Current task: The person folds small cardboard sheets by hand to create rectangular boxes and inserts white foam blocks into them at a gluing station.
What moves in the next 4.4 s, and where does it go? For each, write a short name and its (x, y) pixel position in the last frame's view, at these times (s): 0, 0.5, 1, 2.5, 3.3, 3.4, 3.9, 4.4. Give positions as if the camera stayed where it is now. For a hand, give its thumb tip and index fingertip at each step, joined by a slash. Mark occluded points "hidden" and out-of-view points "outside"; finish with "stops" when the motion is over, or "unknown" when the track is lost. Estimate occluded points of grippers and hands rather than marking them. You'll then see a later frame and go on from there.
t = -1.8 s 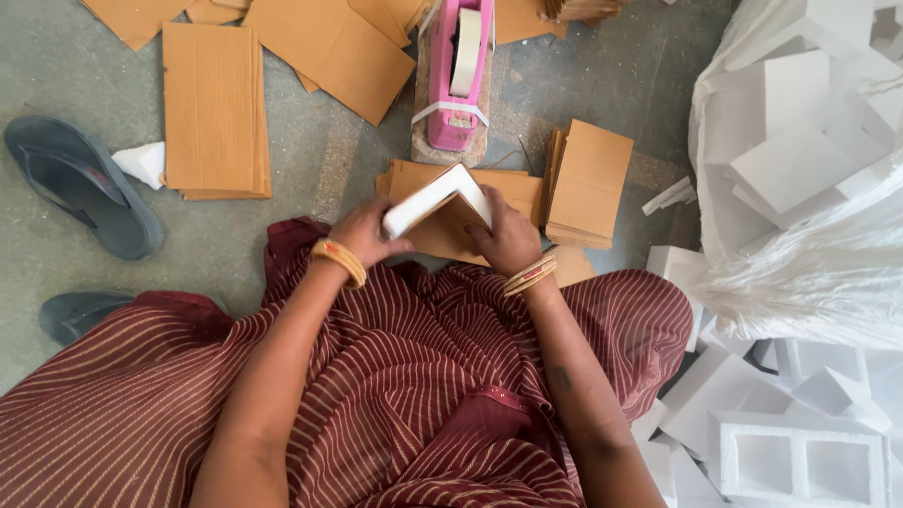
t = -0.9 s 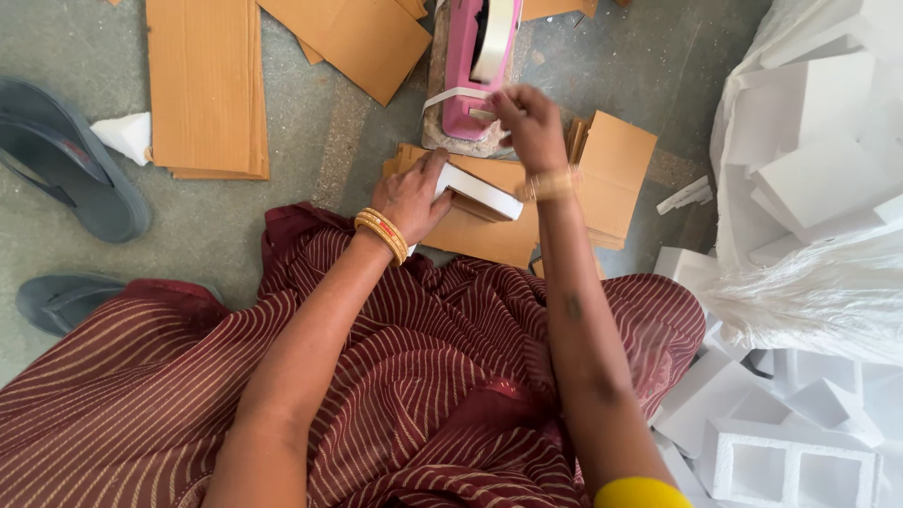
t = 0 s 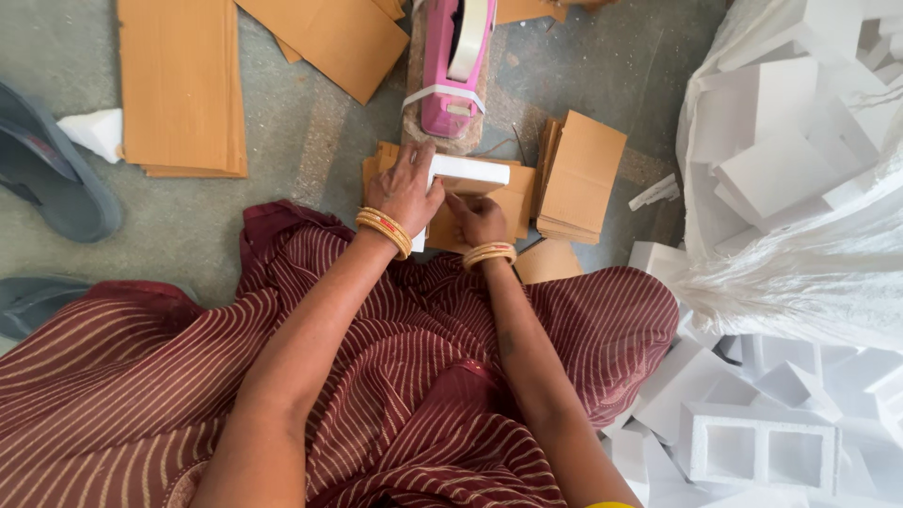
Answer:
cardboard-covered foam corner: (454, 176) (448, 177) (450, 174) (437, 288) hidden hidden hidden hidden
white L-shaped foam block: hidden hidden hidden hidden hidden hidden (850, 174) (818, 184)
left hand: (439, 180)/(430, 137) (436, 188)/(427, 146) (435, 188)/(434, 152) (448, 228)/(423, 211) (402, 226)/(395, 188) (401, 229)/(396, 187) (403, 224)/(389, 181) (392, 217)/(373, 189)
right hand: (451, 195)/(460, 211) (463, 139)/(483, 94) (457, 137)/(476, 87) (470, 257)/(459, 240) unknown

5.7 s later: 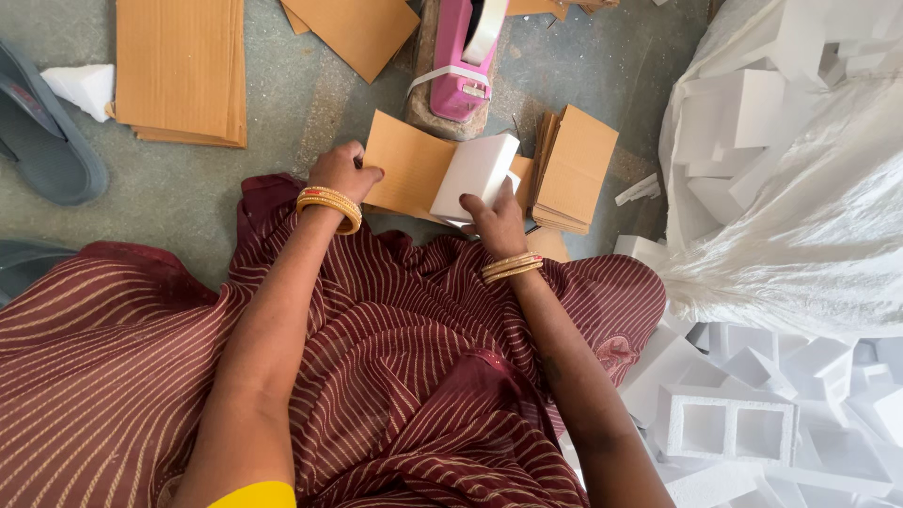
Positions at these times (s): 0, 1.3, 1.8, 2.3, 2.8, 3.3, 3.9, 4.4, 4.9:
white L-shaped foam block: (476, 176) (451, 175) (457, 164) (457, 173) (450, 175) (468, 165) (460, 173) (460, 158) (478, 138)
long brown cardboard sheet: (416, 169) (518, 185) (498, 142) (460, 138) hidden hidden hidden hidden hidden
small brown cardboard sheet: (578, 164) (578, 164) (578, 164) (578, 164) (578, 164) (582, 157) (598, 149) (462, 208) (451, 200)
left hand: (381, 175)/(363, 165) (422, 182)/(389, 143) (415, 193)/(393, 162) (413, 208)/(399, 185) (426, 149)/(440, 120) (440, 142)/(457, 112) (447, 145)/(457, 122) (448, 159)/(459, 128) (443, 171)/(457, 123)
right hand: (466, 197)/(488, 174) (519, 172)/(524, 172) (498, 195)/(505, 183) (485, 213)/(507, 195) (435, 217)/(450, 224) (582, 170)/(610, 102) (620, 158)/(650, 138) (495, 188)/(491, 178) (475, 163)/(475, 136)

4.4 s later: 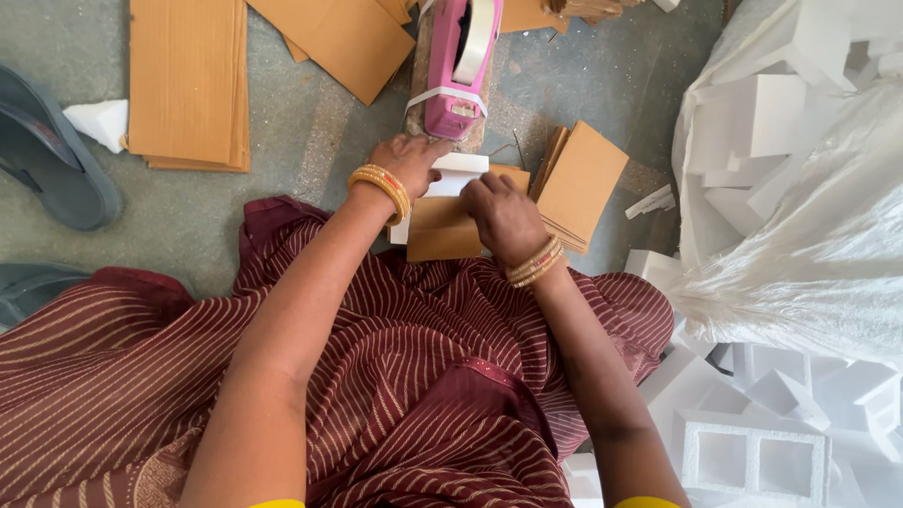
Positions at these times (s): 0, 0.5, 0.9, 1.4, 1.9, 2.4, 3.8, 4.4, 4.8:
white L-shaped foam block: (446, 178) (460, 158) (457, 161) (437, 162) (434, 164) (436, 166) (450, 167) (455, 159) (453, 157)
long brown cardboard sheet: hidden hidden hidden (427, 145) (429, 149) (440, 152) (454, 154) hidden hidden
small brown cardboard sheet: (446, 226) (439, 214) (442, 195) (434, 196) (433, 198) (432, 200) (436, 204) (441, 191) (429, 193)
left hand: (434, 179)/(445, 149) (430, 191)/(441, 144) (428, 161)/(440, 139) (394, 178)/(406, 132) (248, 50)/(266, 51) (421, 145)/(412, 145) (433, 177)/(432, 128) (432, 170)/(432, 148) (429, 168)/(431, 145)
right hand: (476, 206)/(471, 196) (458, 182)/(455, 156) (455, 180)/(475, 124) (454, 177)/(469, 151) (454, 179)/(470, 153) (452, 181)/(468, 155) (450, 179)/(470, 154) (504, 95)/(492, 100) (456, 193)/(455, 196)

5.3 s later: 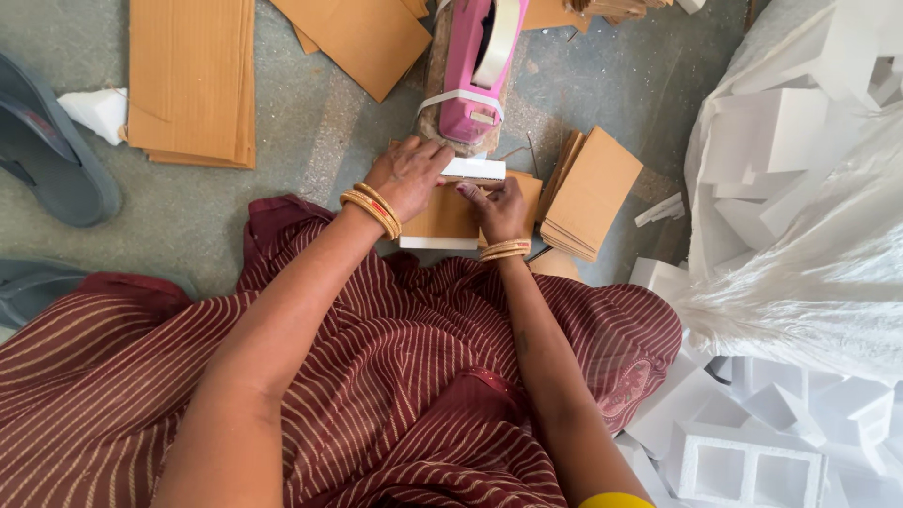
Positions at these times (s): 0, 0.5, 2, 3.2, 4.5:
white L-shaped foam block: (467, 169) (467, 172) (444, 199) (461, 171) (466, 168)
left hand: (437, 179)/(444, 155) (427, 174)/(441, 152) (411, 199)/(417, 174) (440, 180)/(442, 142) (440, 177)/(440, 151)
right hand: (460, 188)/(484, 186) (507, 158)/(522, 121) (478, 173)/(473, 170) (469, 190)/(471, 154) (451, 186)/(475, 187)

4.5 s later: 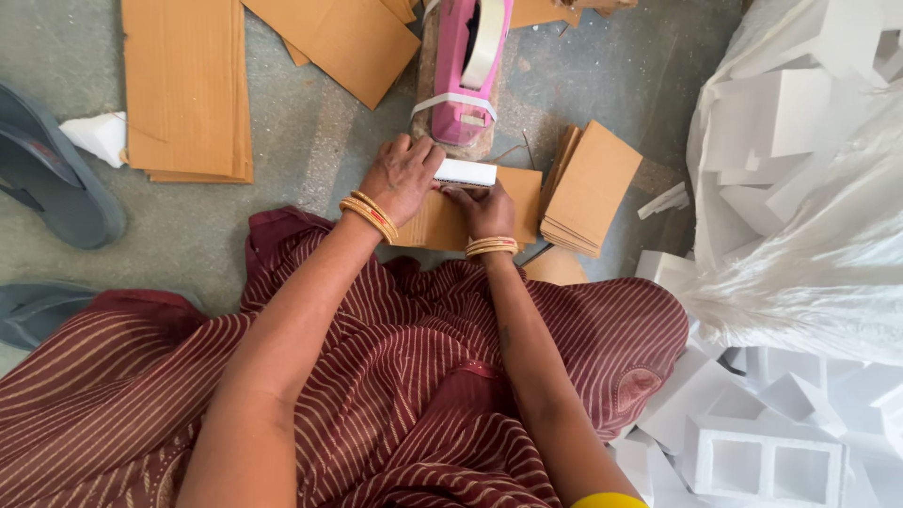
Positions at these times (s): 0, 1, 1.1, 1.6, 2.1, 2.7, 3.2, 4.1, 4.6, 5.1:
white L-shaped foam block: (463, 174) (454, 183) (453, 209) (428, 173) (447, 190) (463, 188) (465, 176) (462, 190) (460, 205) (466, 236)
small brown cardboard sheet: (440, 217) (442, 221) (441, 238) (440, 215) (458, 208) (473, 207) (479, 191) hidden hidden hidden
left hand: (437, 185)/(435, 159) (419, 184)/(432, 166) (418, 197)/(433, 181) (404, 202)/(394, 181) (451, 214)/(440, 151) (444, 192)/(438, 155) (447, 188)/(443, 145) (443, 200)/(441, 167) (443, 214)/(446, 182) (444, 232)/(442, 199)
right hand: (450, 192)/(474, 192) (458, 158)/(487, 110) (455, 183)/(487, 135) (483, 187)/(468, 189) (468, 218)/(475, 180) (486, 116)/(481, 127) (463, 194)/(459, 205) (473, 145)/(492, 104) (463, 181)/(493, 129) (497, 194)/(495, 196)

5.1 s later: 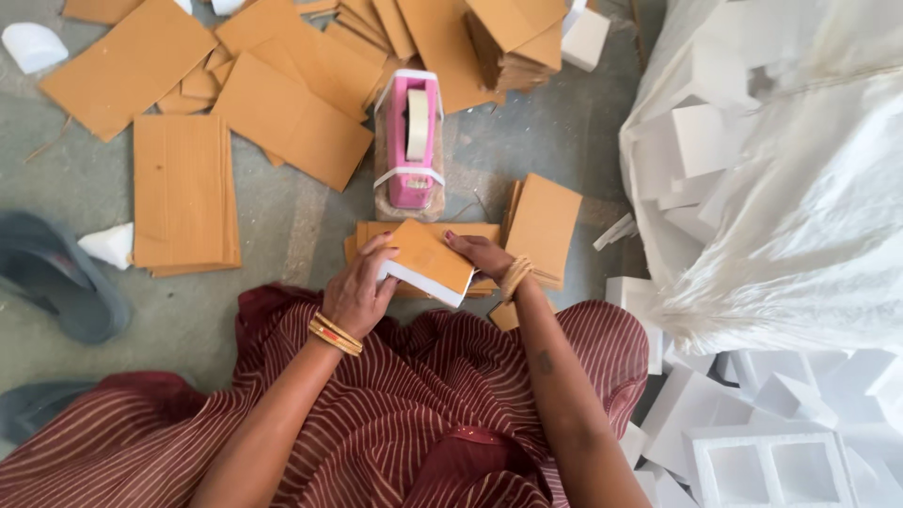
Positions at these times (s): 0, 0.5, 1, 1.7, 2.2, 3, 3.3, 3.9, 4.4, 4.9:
white L-shaped foam block: (423, 279) (519, 288) hidden hidden hidden hidden hidden hidden hidden hidden
long brown cardboard sheet: (426, 254) (508, 266) hidden hidden hidden hidden hidden hidden hidden hidden
white L-shaped foam block: hidden hidden hidden (736, 206) (707, 201) (471, 240) (454, 261) (448, 261) (435, 260) (432, 263)
long brown cardboard sheet: (451, 237) (451, 237) (451, 237) (451, 237) (451, 237) (451, 237) (451, 237) (398, 256) (382, 263) (372, 266)
left hand: (398, 278)/(390, 249) (395, 312)/(384, 264) (380, 297)/(371, 252) (380, 299)/(370, 242) (385, 299)/(370, 240) (376, 267)/(349, 234) (373, 268)/(348, 236) (376, 267)/(355, 241) (352, 264)/(334, 252) (335, 267)/(316, 253)
right hand: (447, 237)/(448, 238) (528, 209)/(528, 202) unknown

